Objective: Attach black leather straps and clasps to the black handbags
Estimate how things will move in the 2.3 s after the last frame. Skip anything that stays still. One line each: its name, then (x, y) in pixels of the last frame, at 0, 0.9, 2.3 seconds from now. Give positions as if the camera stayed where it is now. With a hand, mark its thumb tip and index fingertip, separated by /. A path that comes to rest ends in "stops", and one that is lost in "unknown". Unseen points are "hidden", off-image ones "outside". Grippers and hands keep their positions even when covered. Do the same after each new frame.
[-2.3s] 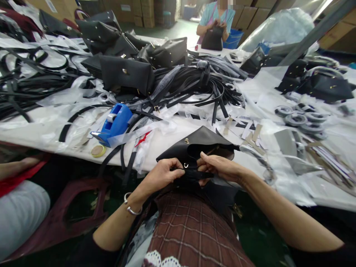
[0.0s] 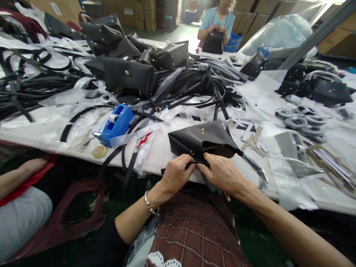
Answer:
black leather handbag with gold clasp: (204, 144) (210, 140) (215, 139)
left hand: (194, 164)/(195, 164) (199, 159)/(199, 158) (201, 158)/(204, 158)
right hand: (200, 162)/(202, 165) (203, 163)/(206, 168) (208, 161)/(206, 163)

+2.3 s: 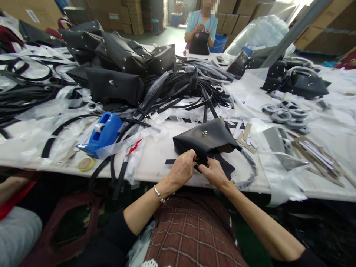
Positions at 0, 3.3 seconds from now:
black leather handbag with gold clasp: (205, 141) (190, 144)
left hand: (192, 161)/(196, 161) (186, 190)/(179, 146)
right hand: (200, 164)/(198, 166) (194, 138)/(191, 139)

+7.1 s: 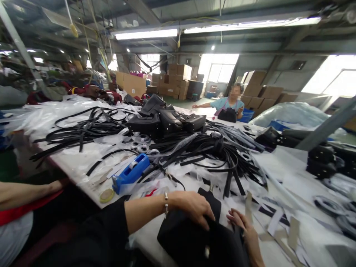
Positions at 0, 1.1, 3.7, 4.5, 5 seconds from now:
black leather handbag with gold clasp: (200, 237) (201, 236) (187, 226) (205, 244) (206, 237)
left hand: (209, 227)/(209, 226) (201, 253)/(203, 244) outside/(213, 263) (152, 246)/(159, 229) (175, 228)/(171, 203)
right hand: (235, 212)/(231, 209) (208, 233)/(205, 237) (208, 234)/(209, 223) (238, 236)/(235, 231) outside/(245, 259)

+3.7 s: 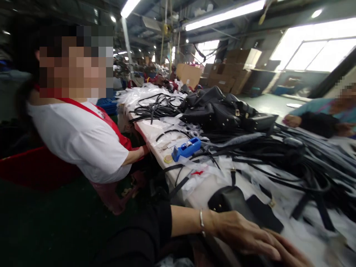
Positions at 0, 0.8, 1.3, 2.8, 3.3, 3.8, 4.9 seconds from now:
black leather handbag with gold clasp: (239, 211) (259, 237) (258, 233) (235, 199) (234, 199) (237, 207) (265, 254)
left hand: (259, 250)/(271, 256) (205, 206)/(213, 198) (224, 207)/(221, 186) (218, 218)/(216, 217) (211, 218)/(210, 220) (189, 206)/(194, 200) (237, 205)/(232, 194)
right hand: (264, 232)/(264, 224) (317, 257)/(307, 252) outside (228, 220)/(231, 233) (226, 221)/(231, 233) (230, 239)/(237, 253) outside

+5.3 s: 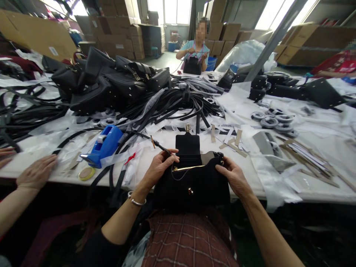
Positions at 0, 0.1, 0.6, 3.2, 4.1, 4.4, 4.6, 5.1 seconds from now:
black leather handbag with gold clasp: (191, 180) (192, 180) (192, 167) (195, 174) stops
long black strap in plastic sleeve: (154, 101) (154, 101) (154, 101) (128, 83) (169, 189) (170, 208) (167, 214) (191, 221)
left hand: (174, 157)/(176, 152) (170, 153)/(173, 152) (161, 153)/(165, 150) (132, 69)/(136, 79) (143, 206)/(151, 210) (130, 204)/(137, 206) (130, 201)/(141, 193) (148, 210)/(161, 197)
right hand: (216, 165)/(217, 156) (217, 166)/(218, 158) (226, 166)/(226, 154) (194, 150)/(192, 144) (242, 131)/(233, 131) (193, 228)/(187, 210) (194, 262)/(184, 255) (206, 254)/(194, 216)

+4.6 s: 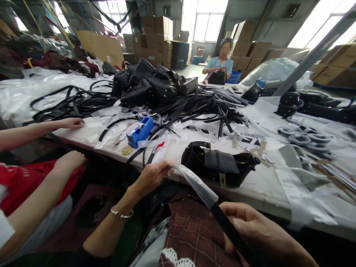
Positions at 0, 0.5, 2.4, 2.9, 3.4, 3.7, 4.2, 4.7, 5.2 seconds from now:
long black strap in plastic sleeve: (197, 185) (217, 195) (251, 163) (250, 156) (247, 147) (225, 136) (228, 130) (234, 134) (237, 132)
left hand: (170, 168)/(176, 166) (181, 179)/(193, 172) (172, 166)/(176, 163) (174, 161)/(176, 156) (197, 149)/(193, 148) (205, 152)/(200, 152) (209, 145)/(211, 138) (209, 148)/(206, 148) (206, 139)/(199, 137)
right hand: (224, 214)/(211, 217) (235, 210)/(219, 193) unknown

